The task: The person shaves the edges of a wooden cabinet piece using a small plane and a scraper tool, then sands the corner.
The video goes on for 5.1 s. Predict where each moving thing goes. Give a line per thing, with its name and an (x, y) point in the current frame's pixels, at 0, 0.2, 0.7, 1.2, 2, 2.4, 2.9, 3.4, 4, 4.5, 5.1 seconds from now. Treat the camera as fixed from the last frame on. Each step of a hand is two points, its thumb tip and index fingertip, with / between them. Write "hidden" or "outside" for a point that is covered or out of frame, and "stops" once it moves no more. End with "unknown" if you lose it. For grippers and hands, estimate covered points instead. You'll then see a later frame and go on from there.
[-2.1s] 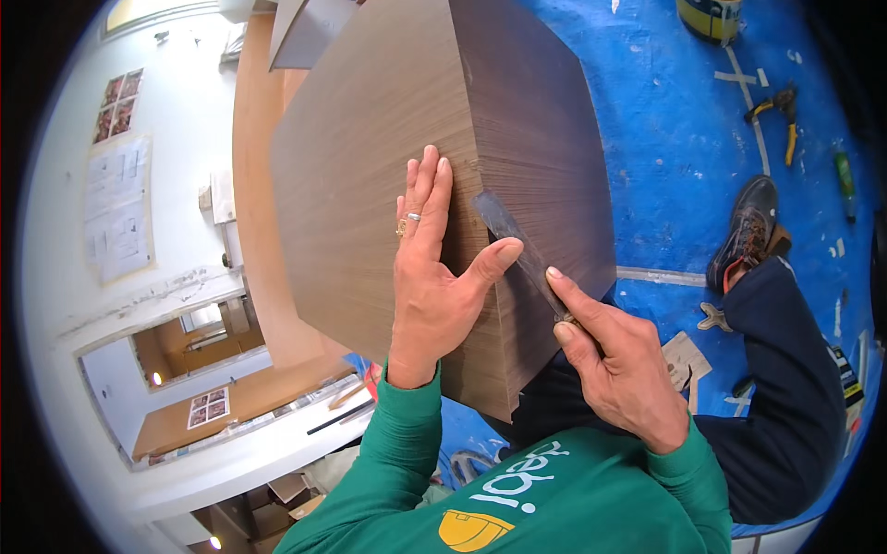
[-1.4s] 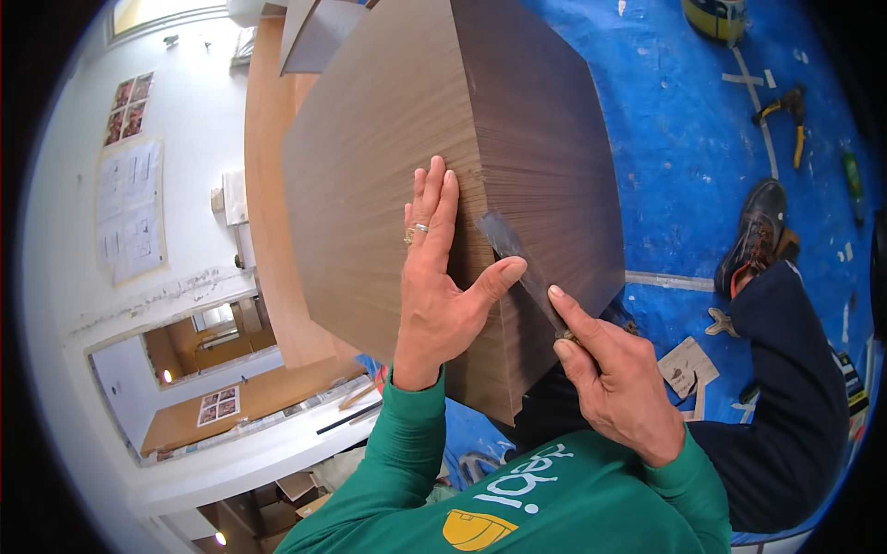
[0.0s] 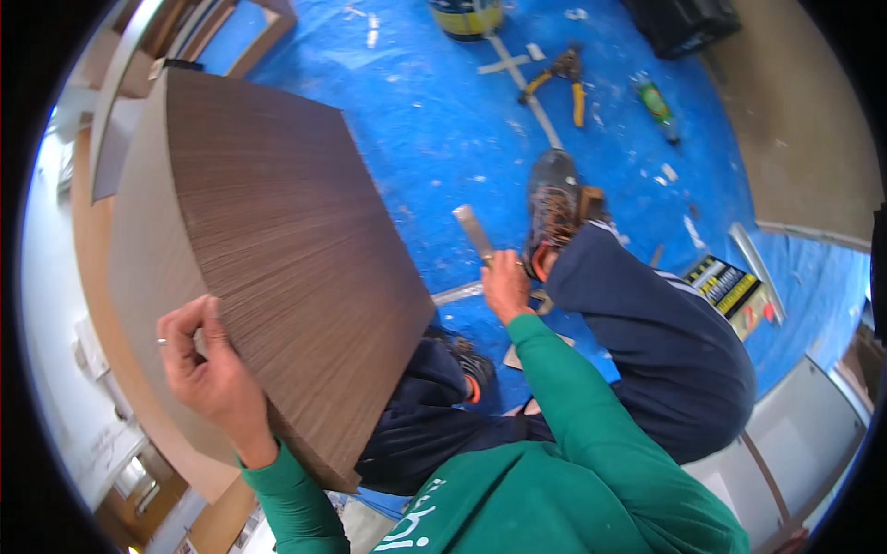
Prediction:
flat metal scraper with wooden handle: (481, 242) (481, 246) (478, 263) stops
small wooden hand plane: (593, 205) (593, 205) (593, 205) (591, 199) (590, 188) (435, 180) (185, 148) (203, 36) (184, 107) (204, 32) (183, 59)
left hand: (208, 306)/(212, 310) (198, 277)/(202, 286) (137, 234)/(148, 222) (143, 233)/(155, 220) (154, 224)/(161, 216) (154, 221)/(162, 215) (156, 223)/(165, 214) (153, 225)/(161, 215) (162, 218)/(158, 206) stops
right hand: (483, 269)/(494, 261) (487, 265)/(495, 258) (594, 209)/(603, 210) (592, 203)/(611, 199) (587, 183)/(596, 185) (491, 132)/(509, 125) (251, 82)/(277, 102) (200, 13)/(218, 27) (190, 74)/(232, 85) (205, 17)/(226, 28) (188, 30)/(212, 42)

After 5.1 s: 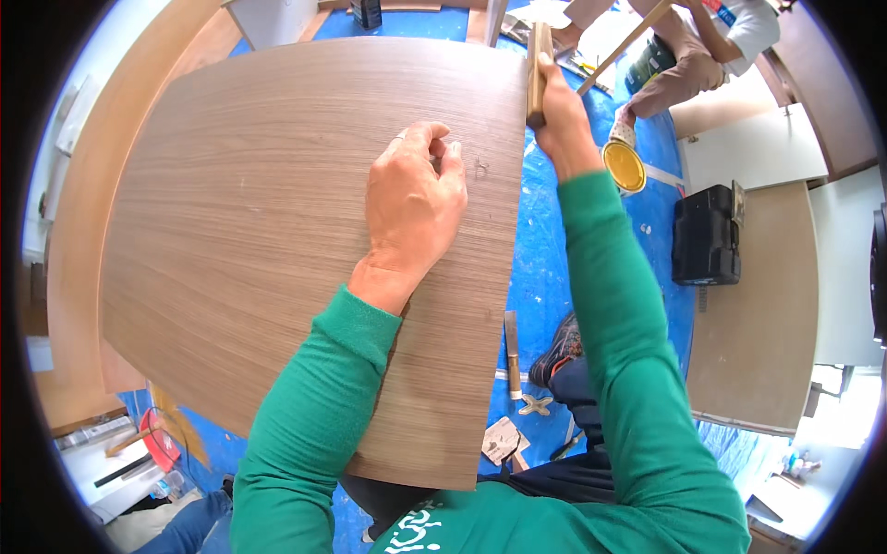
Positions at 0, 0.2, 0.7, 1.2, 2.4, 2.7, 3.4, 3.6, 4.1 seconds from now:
small wooden hand plane: (536, 75) (539, 66) (552, 66) (543, 131) (531, 84) (631, 299) (557, 136) (529, 62) (541, 197)
left hand: (451, 149)/(443, 133) (454, 148)/(446, 133) (462, 149)/(457, 137) (437, 149)/(434, 136) (414, 146)/(415, 134) (413, 142)/(416, 130) (414, 145)/(411, 134) (425, 148)/(420, 141) (434, 139)/(434, 128)
right hand: (543, 57)/(522, 72) (541, 47)/(523, 60) (548, 51)/(535, 62) (523, 118)/(503, 141) (489, 80)/(508, 83) (532, 302)/(508, 303) (500, 133)/(493, 134) (512, 58)/(506, 51) (530, 144)/(503, 170)

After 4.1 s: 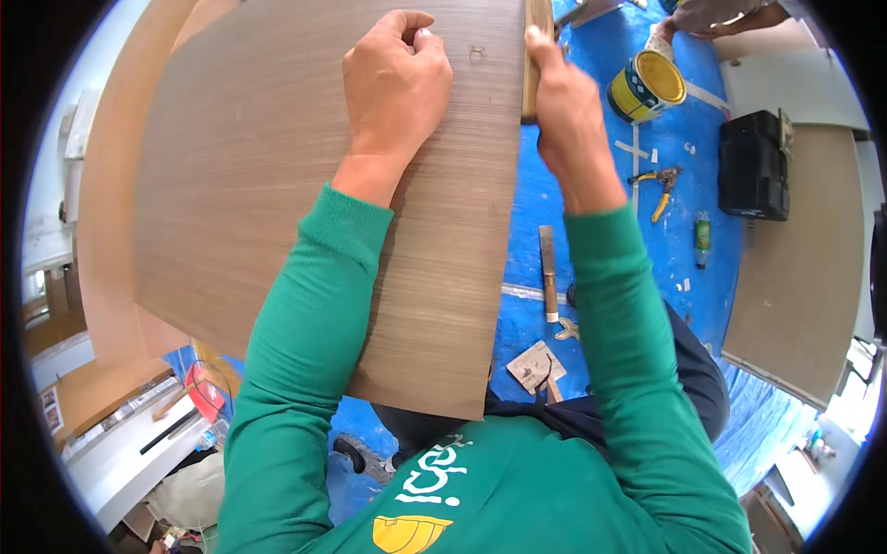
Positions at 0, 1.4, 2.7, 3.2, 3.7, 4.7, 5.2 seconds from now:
flat metal scraper with wooden handle: (549, 274) (549, 274) (549, 268) (552, 267) (572, 279) (563, 301) (598, 301)
small wooden hand plane: (535, 58) (588, 195) (596, 206) stops
left hand: (426, 33)/(428, 25) (471, 118)/(472, 59) (473, 353)/(441, 298) (479, 129)/(434, 76) (504, 264)/(452, 182) (465, 219)/(430, 167) (488, 242)/(442, 176)
right hand: (538, 29)/(519, 66) (576, 209)/(589, 199) (537, 276)/(549, 260) (541, 278)/(551, 269) (548, 278)/(545, 263) (521, 333)/(533, 299) (546, 328)/(555, 298)

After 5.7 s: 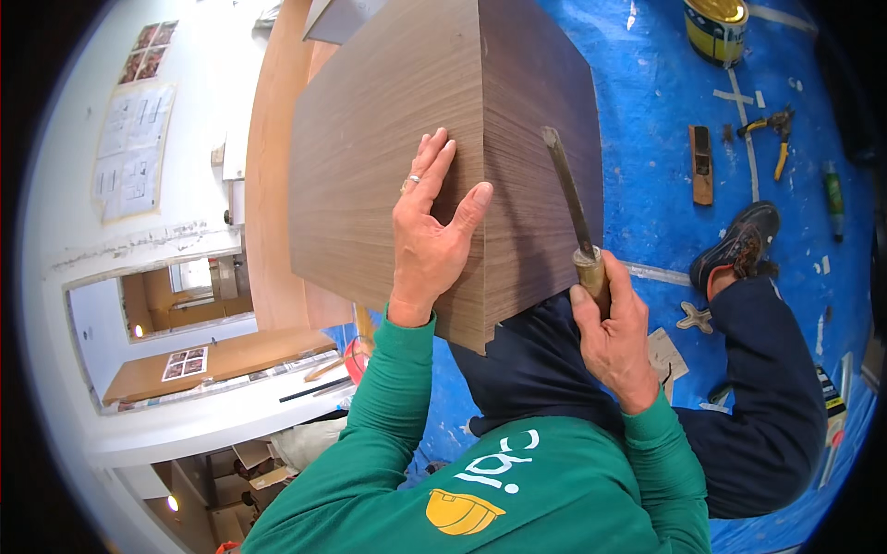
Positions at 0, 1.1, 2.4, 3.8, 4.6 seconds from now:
flat metal scraper with wooden handle: (585, 245) (541, 245) (537, 243) (535, 230) (540, 224)
left hand: (491, 190)/(450, 145) (500, 175)/(449, 125) (501, 171)/(452, 125) (503, 154)/(458, 121) (502, 149)/(456, 117)
right hand: (568, 293)/(589, 253) (553, 291)/(562, 242) (547, 288)/(556, 236) (543, 276)/(553, 229) (547, 265)/(556, 222)

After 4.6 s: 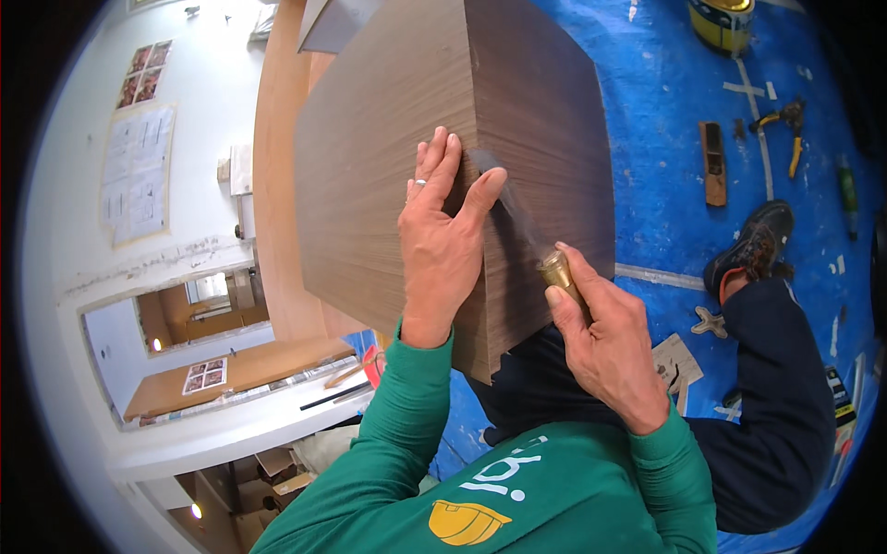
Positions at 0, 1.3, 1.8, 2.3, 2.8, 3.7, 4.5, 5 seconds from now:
flat metal scraper with wooden handle: (543, 252) (539, 242) (537, 234) (537, 230) (538, 222) (642, 221) (645, 231) (688, 249)
left hand: (500, 173)/(450, 138) (500, 163)/(448, 128) (502, 155)/(449, 126) (501, 155)/(452, 125) (502, 150)/(451, 117) (480, 120)/(465, 101) (471, 141)/(415, 101) outside
right hand: (551, 296)/(561, 248) (549, 284)/(558, 237) (548, 276)/(556, 230) (548, 273)/(557, 226) (548, 263)/(558, 217) (641, 257)/(644, 229) (644, 269)/(645, 242) (679, 275)/(683, 241)

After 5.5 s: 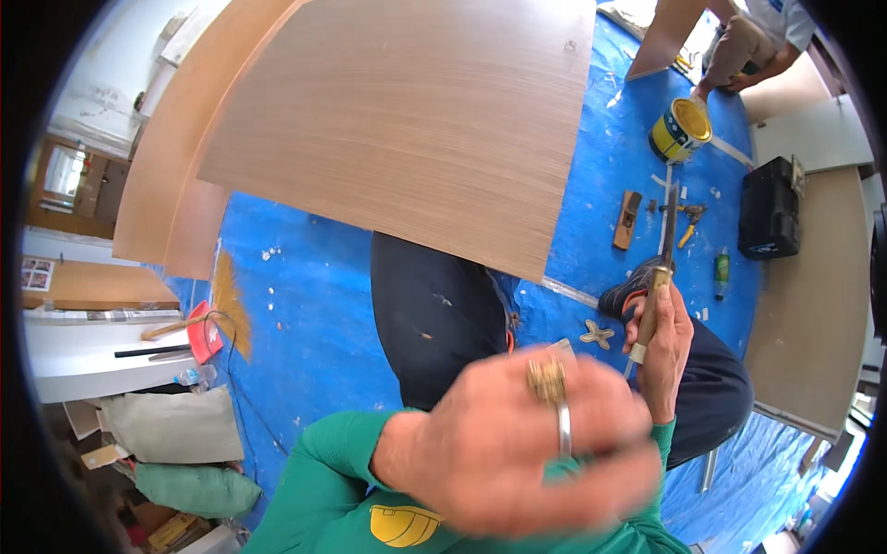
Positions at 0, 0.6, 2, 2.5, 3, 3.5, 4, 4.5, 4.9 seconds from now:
flat metal scraper with wooden handle: (663, 273) (610, 202) (577, 188) (578, 187) (580, 183) (578, 181) (585, 182) stops
left hand: (613, 453)/(638, 442) (570, 118)/(537, 54) (577, 132)/(544, 53) (583, 129)/(541, 55) stops
right hand: (664, 287)/(650, 273) (611, 217)/(593, 218) (583, 222)/(585, 208) (582, 218)/(585, 203) (585, 214)/(587, 198) (582, 212)/(586, 194) (589, 213)/(593, 195) (594, 208)/(598, 190) (598, 212)/(599, 194)

